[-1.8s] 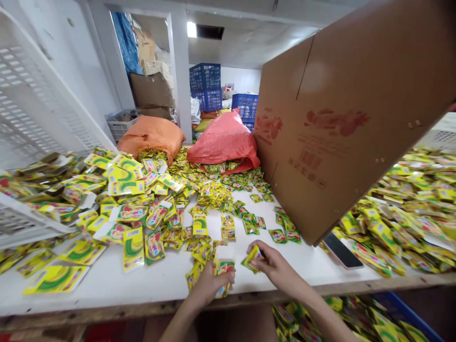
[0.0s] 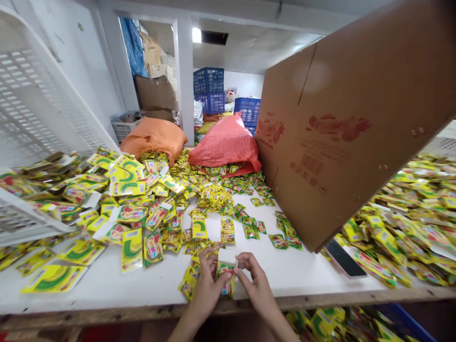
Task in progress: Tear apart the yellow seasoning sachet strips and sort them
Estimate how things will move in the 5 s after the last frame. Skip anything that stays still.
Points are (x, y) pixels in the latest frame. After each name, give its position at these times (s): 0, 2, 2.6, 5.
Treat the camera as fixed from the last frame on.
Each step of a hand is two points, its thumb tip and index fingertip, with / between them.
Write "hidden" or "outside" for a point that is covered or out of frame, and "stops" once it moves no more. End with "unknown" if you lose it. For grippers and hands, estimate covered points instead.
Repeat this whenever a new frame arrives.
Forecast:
small yellow-green carton: (199, 227) (195, 219) (190, 267) (243, 281)
bunch of yellow-green sachets: (227, 231) (227, 231) (241, 234) (245, 265)
left hand: (228, 271)/(218, 251) (206, 229)/(198, 214) (189, 259)/(189, 246) unknown

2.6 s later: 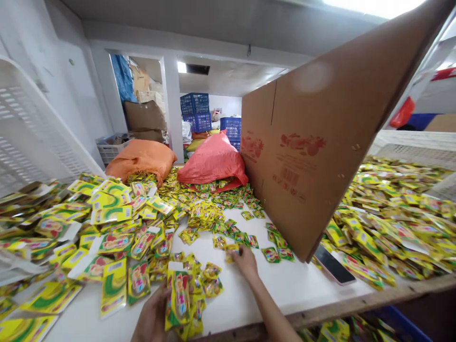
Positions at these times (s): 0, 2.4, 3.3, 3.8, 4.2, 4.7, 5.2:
small yellow-green carton: (178, 297) (235, 305) (224, 301) (223, 297) (223, 299) (219, 303) (225, 306)
bunch of yellow-green sachets: (232, 253) (236, 287) (234, 272) (228, 272) (224, 278) hidden hidden
right hand: (231, 250)/(234, 253) (235, 290)/(232, 294) (237, 270)/(236, 266) (233, 274)/(231, 267) (231, 279)/(226, 280) (225, 292)/(223, 297) (232, 289)/(233, 284)

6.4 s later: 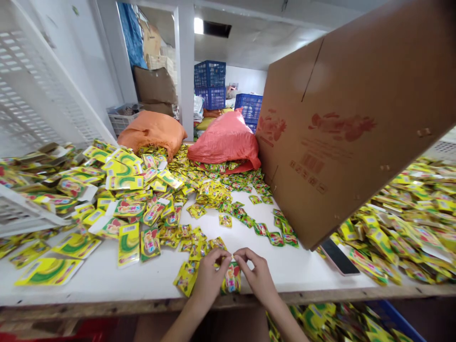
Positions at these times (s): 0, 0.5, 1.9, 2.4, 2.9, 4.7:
small yellow-green carton: (231, 276) (271, 296) hidden hidden hidden hidden
small yellow-green carton: (150, 242) (150, 242) (169, 248) (158, 277) (166, 277) (173, 273)
bunch of yellow-green sachets: hidden hidden hidden (257, 224) (245, 223) hidden
left hand: (230, 258)/(234, 259) (203, 309)/(205, 292) unknown
right hand: (238, 257)/(235, 260) (282, 281)/(274, 275) (172, 258)/(179, 244) (178, 299)/(177, 285) (245, 228)/(247, 221) unknown

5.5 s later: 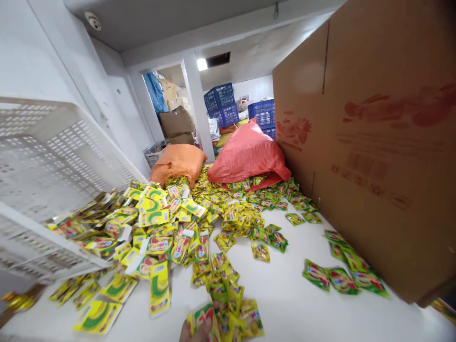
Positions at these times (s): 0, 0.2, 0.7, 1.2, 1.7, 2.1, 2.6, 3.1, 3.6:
small yellow-green carton: (203, 340) (203, 339) (205, 338) outside (258, 335) outside outside outside outside
bunch of yellow-green sachets: hidden hidden hidden (253, 327) (284, 313) (270, 327) (262, 324) (266, 332) hidden

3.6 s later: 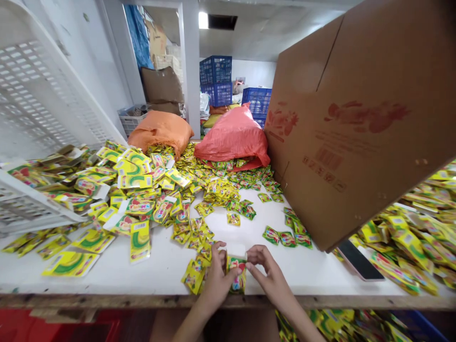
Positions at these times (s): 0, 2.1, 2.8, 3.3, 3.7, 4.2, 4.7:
small yellow-green carton: (140, 241) (137, 234) (201, 281) (182, 278) (181, 281) (182, 280) (192, 281)
bunch of yellow-green sachets: (271, 235) (271, 235) (271, 235) (258, 230) (235, 212) (234, 215) (234, 245)
left hand: (238, 267)/(227, 245) (146, 237)/(127, 226) (208, 263)/(210, 256) (188, 260)/(191, 259) (188, 263)/(189, 260) (189, 263)/(190, 259) (198, 268)/(198, 260)
right hand: (248, 263)/(247, 252) (268, 279)/(265, 270) (209, 271)/(206, 265) (256, 232)/(258, 231) (233, 213)/(233, 206) (232, 220)/(233, 213) (236, 251)/(231, 244)

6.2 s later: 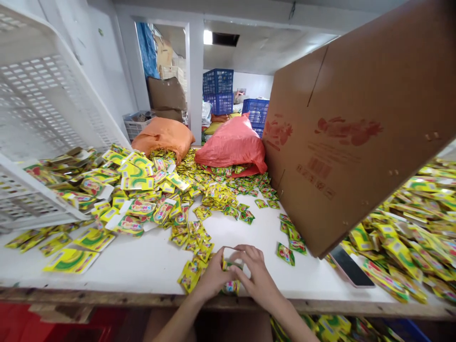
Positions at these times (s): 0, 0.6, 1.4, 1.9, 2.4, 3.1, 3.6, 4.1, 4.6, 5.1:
small yellow-green carton: (232, 273) (227, 276) (226, 277) (243, 284) hidden hidden hidden hidden hidden hidden
small yellow-green carton: (95, 238) (95, 238) (95, 238) (95, 238) (82, 242) (182, 252) (194, 260) (232, 274) stops
bunch of yellow-green sachets: (286, 254) (286, 254) (286, 254) (286, 254) (286, 254) (275, 246) (280, 256) (252, 247) (230, 258) (229, 259)
left hand: (239, 273)/(235, 251) (227, 270)/(229, 266) (227, 260)/(230, 261) (213, 268)/(215, 255) (102, 244)/(103, 244) (184, 250)/(186, 244) (203, 251)/(203, 248) (248, 271)/(246, 265) (244, 272)/(245, 265) (243, 271)/(244, 257)
right hand: (234, 268)/(232, 264) (235, 262)/(230, 266) (233, 261)/(230, 263) (251, 275)/(247, 270) (256, 276)/(254, 274) (271, 248)/(268, 247) (286, 261)/(276, 252) (255, 252)/(255, 245) (238, 258)/(229, 255) (236, 262)/(232, 261)

